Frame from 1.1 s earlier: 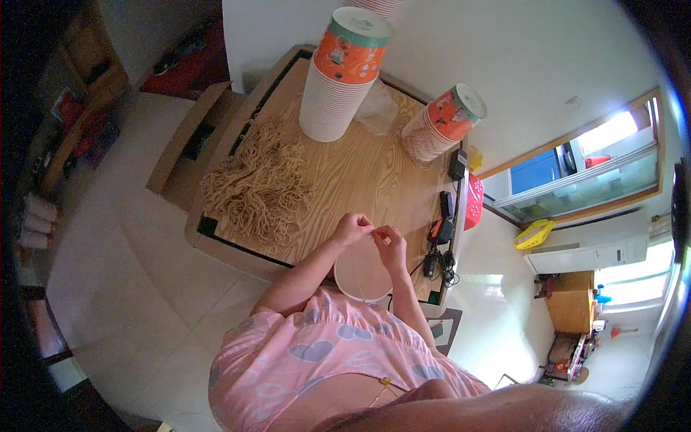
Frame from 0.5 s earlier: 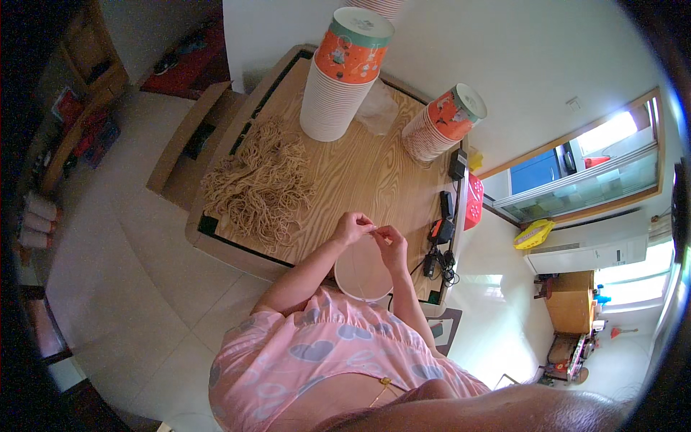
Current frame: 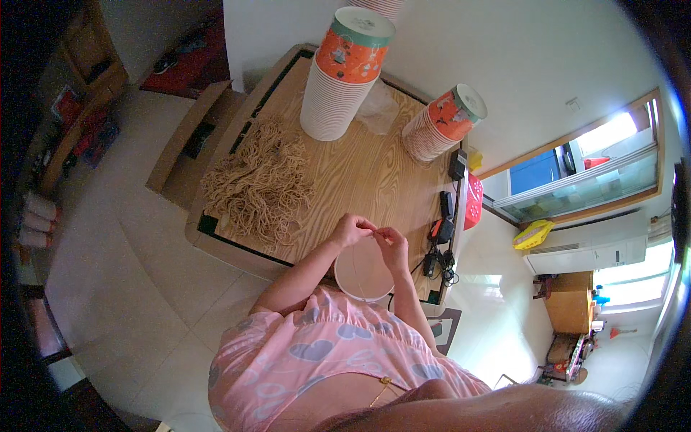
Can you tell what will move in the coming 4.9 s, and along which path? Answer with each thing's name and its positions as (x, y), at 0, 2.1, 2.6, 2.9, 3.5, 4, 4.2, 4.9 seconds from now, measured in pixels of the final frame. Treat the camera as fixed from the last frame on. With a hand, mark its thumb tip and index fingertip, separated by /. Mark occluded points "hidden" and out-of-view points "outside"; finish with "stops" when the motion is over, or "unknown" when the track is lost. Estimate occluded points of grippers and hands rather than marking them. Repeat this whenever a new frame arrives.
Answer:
left hand: (371, 232)/(374, 229) (374, 232)/(376, 227) (372, 232)/(374, 225) (372, 232)/(374, 225) (375, 234)/(371, 231) (373, 224)/(374, 223) (375, 225)/(375, 225) (372, 217)/(371, 219)

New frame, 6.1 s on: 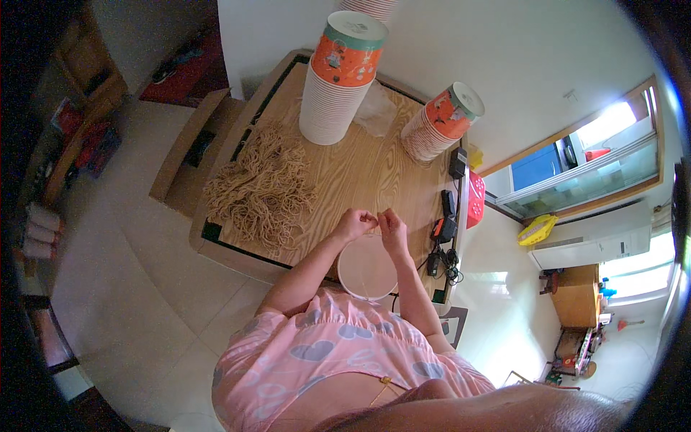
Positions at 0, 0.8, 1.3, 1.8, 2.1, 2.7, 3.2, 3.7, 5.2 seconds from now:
right hand: (380, 215)/(384, 221) (378, 228)/(380, 226) (382, 230)/(380, 228) (374, 227)/(378, 227) (374, 226)/(378, 226) (381, 228)/(383, 229) stops

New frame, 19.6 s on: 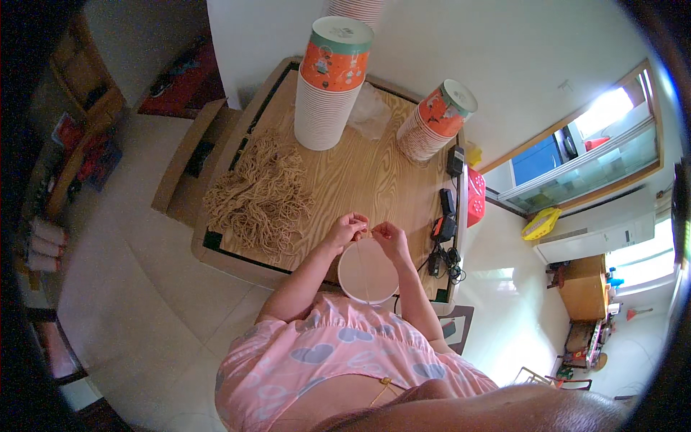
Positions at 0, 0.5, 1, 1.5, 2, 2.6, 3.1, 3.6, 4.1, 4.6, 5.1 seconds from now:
left hand: (365, 225)/(365, 222) (371, 230)/(370, 226) (370, 227)/(370, 226) (371, 225)/(372, 223) (368, 219)/(368, 221) (370, 217)/(368, 217) (370, 216)/(368, 218) (373, 226)/(370, 225) (370, 221)/(371, 222) (360, 212)/(362, 212) (370, 219)/(365, 217)

